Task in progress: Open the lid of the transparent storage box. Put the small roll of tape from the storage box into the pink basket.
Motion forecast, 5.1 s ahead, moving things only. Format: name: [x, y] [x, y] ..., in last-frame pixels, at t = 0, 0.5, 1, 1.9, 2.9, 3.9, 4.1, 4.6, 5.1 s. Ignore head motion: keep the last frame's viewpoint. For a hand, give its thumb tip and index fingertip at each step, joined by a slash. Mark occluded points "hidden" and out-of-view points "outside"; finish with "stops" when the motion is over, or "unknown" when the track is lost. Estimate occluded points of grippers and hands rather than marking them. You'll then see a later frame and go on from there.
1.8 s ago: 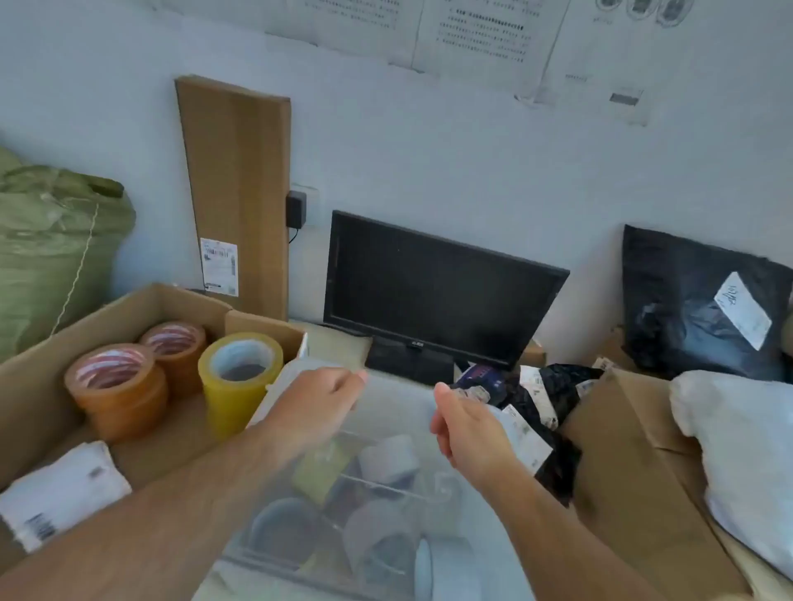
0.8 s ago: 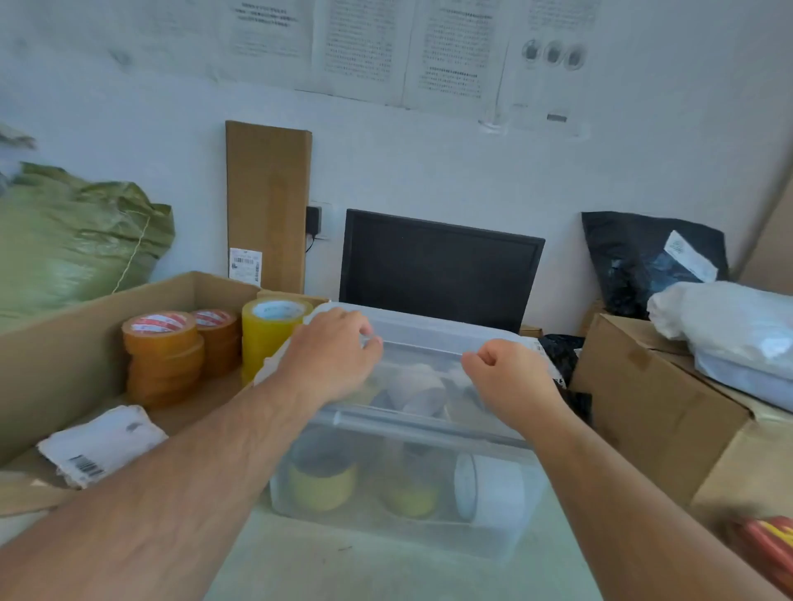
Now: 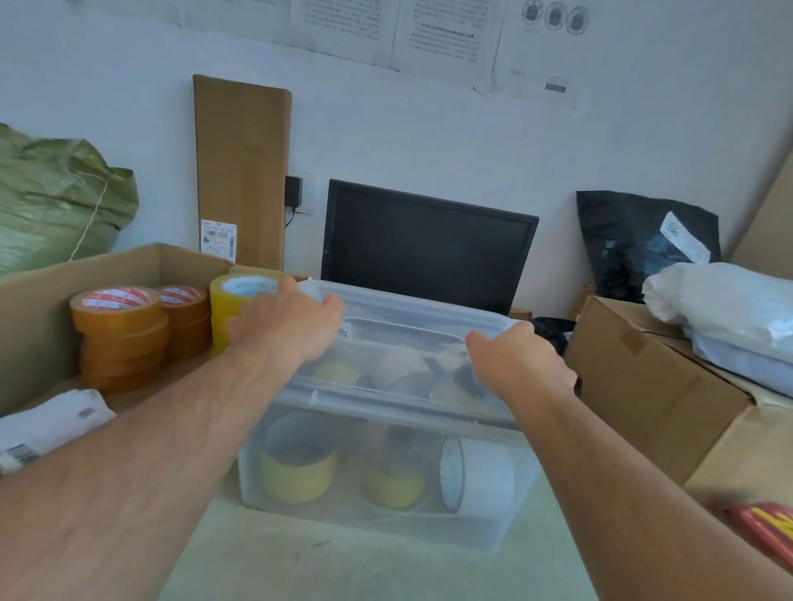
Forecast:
transparent box lid: [403, 353] [422, 325] [560, 302] [728, 331] [625, 450] [601, 388] stops
yellowish tape roll: [341, 375] [341, 375] [341, 375] [341, 375] [341, 375] [341, 375] [341, 375] [344, 392] [362, 325]
thin pinkish-white tape roll: [401, 374] [401, 374] [401, 374] [401, 374] [401, 374] [401, 374] [401, 374] [407, 372] [448, 323]
left hand: [329, 290]/[288, 275] [317, 249]/[284, 233] [415, 259]/[392, 237] [469, 367]/[435, 360] [467, 361]/[434, 365] [345, 290]/[345, 311] [357, 328]/[345, 341] [355, 396]/[338, 360] [366, 315]/[351, 291]
right hand: [482, 334]/[509, 342] [545, 307]/[548, 323] [710, 348]/[692, 354] outside [723, 460]/outside [409, 319]/[416, 332] [405, 358]/[400, 340] [416, 381]/[415, 358] [454, 328]/[465, 323]

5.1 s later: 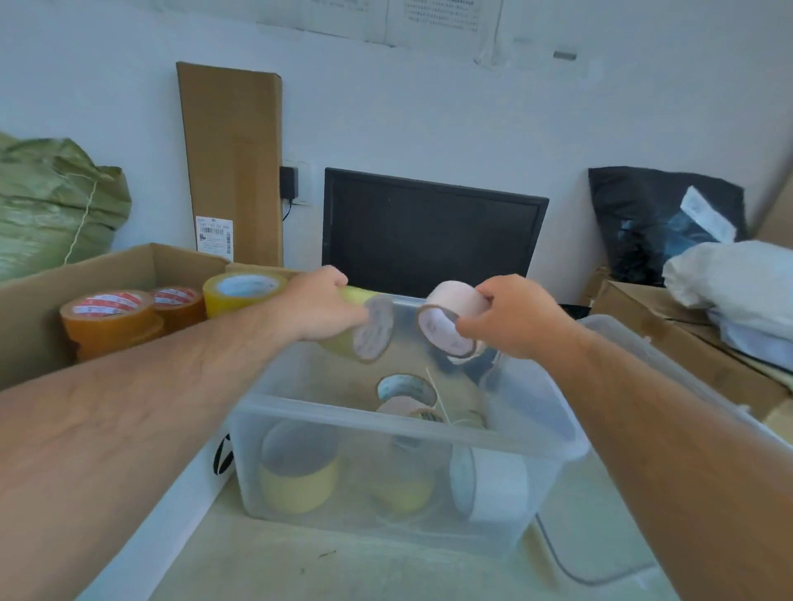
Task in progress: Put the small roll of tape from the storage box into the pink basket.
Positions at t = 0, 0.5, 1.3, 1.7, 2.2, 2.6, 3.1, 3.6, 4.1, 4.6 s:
yellowish tape roll: [362, 325] [572, 368] outside outside outside outside outside outside stops
thin pinkish-white tape roll: [454, 318] [741, 430] outside outside outside outside outside outside outside hidden
left hand: [365, 313]/[350, 288] [537, 368]/[522, 329] outside outside outside outside outside outside outside outside
right hand: [460, 324]/[471, 318] [774, 439]/[752, 462] outside outside outside outside outside outside outside outside

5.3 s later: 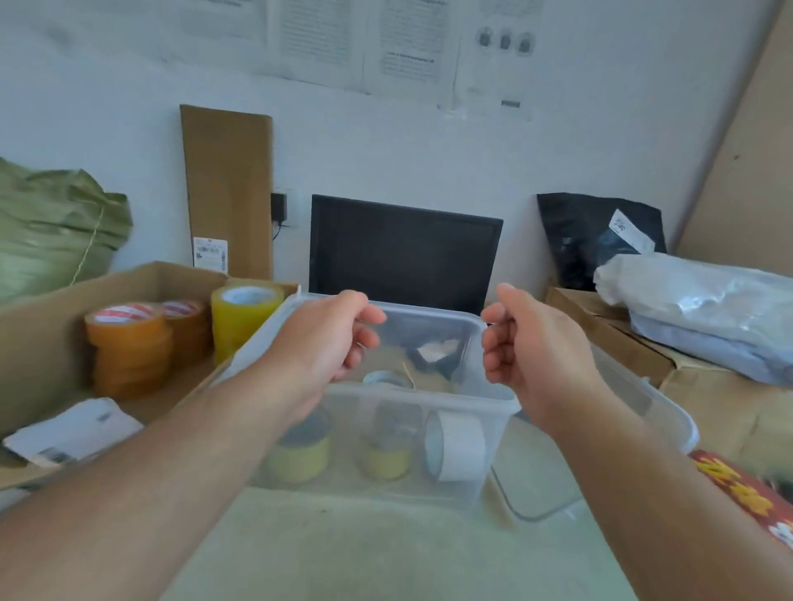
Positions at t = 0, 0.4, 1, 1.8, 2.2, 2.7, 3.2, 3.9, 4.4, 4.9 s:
yellowish tape roll: [299, 449] [299, 449] [299, 449] [299, 449] [343, 395] [345, 368] [384, 282] outside outside outside
thin off-white tape roll: [392, 419] [392, 419] [392, 419] [390, 382] [399, 376] [405, 360] [477, 292] outside outside outside
left hand: [362, 307]/[382, 323] [339, 292]/[347, 315] [347, 330]/[341, 360] [308, 405]/[303, 401] [330, 371]/[319, 381] [346, 335]/[343, 347] [374, 263]/[383, 267] outside/[715, 595] outside outside
right hand: [497, 294]/[483, 322] [415, 290]/[416, 317] [385, 406]/[364, 378] [390, 352]/[397, 347] [395, 341]/[403, 350] [403, 323]/[410, 341] [497, 275]/[488, 291] outside outside outside

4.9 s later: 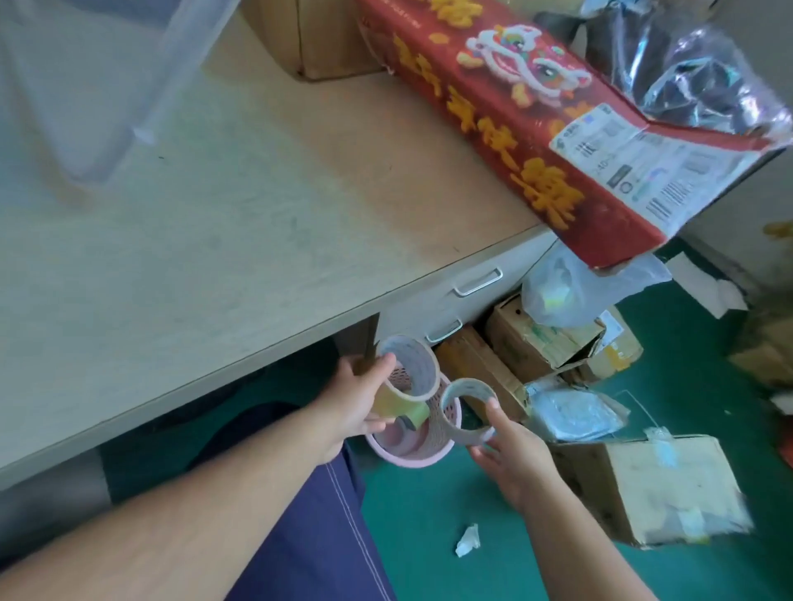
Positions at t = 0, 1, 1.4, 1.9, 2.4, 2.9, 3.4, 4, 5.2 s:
yellowish tape roll: [404, 378] [405, 387] [435, 406] [393, 430] stops
thin off-white tape roll: [467, 411] [409, 419] [390, 421] stops
left hand: [393, 355]/[377, 363] [395, 352]/[391, 366] [370, 343]/[369, 356] [375, 341]/[372, 354] [390, 355]/[387, 362] [250, 327]/[328, 354] unknown
right hand: [484, 399]/[479, 418] [423, 372]/[412, 380] [443, 388]/[442, 402] [459, 388]/[448, 411] [459, 379]/[442, 396] [436, 302]/[386, 328] unknown

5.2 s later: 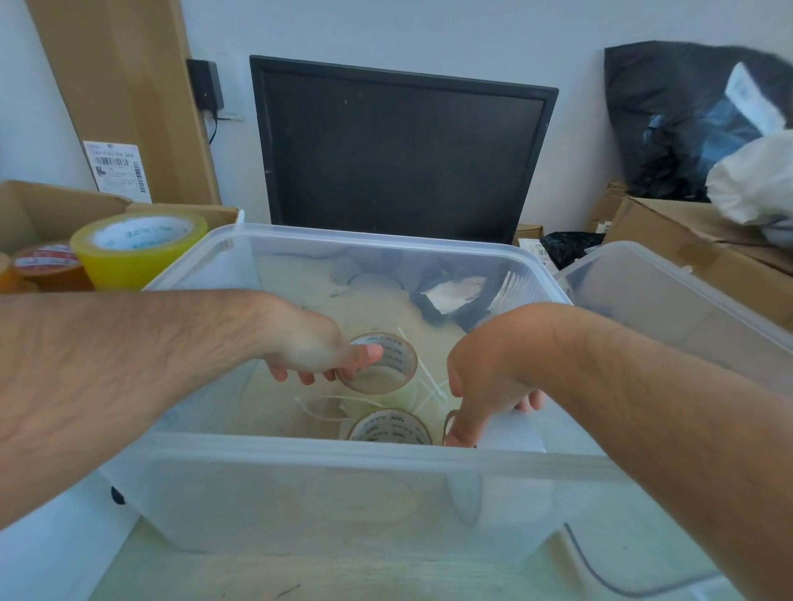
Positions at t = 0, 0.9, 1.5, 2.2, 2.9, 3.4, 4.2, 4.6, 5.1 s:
pale clear tape roll: [379, 371] [355, 243] hidden outside outside outside outside outside outside
wide white tape roll: [498, 465] [504, 298] outside outside outside outside hidden hidden outside
left hand: [384, 346]/[353, 379] [332, 265]/[312, 266] unknown
right hand: [448, 443]/[474, 404] [515, 276]/[540, 273] unknown

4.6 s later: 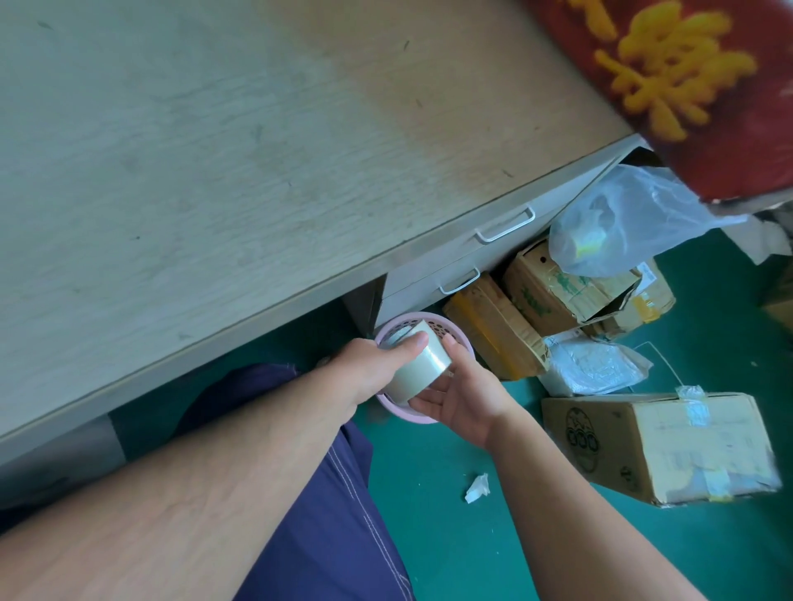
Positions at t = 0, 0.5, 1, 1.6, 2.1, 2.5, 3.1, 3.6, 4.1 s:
pale clear tape roll: [415, 362] [476, 368] [449, 361] [436, 376] [436, 376] [436, 376] hidden hidden hidden
left hand: [429, 319]/[402, 356] [378, 296]/[373, 334] [384, 298]/[376, 336] [391, 300]/[384, 333] [341, 336]/[384, 371] unknown
right hand: [438, 338]/[416, 357] [489, 354]/[483, 372] [439, 380]/[460, 328] [454, 356]/[472, 336] [461, 355]/[459, 352] unknown

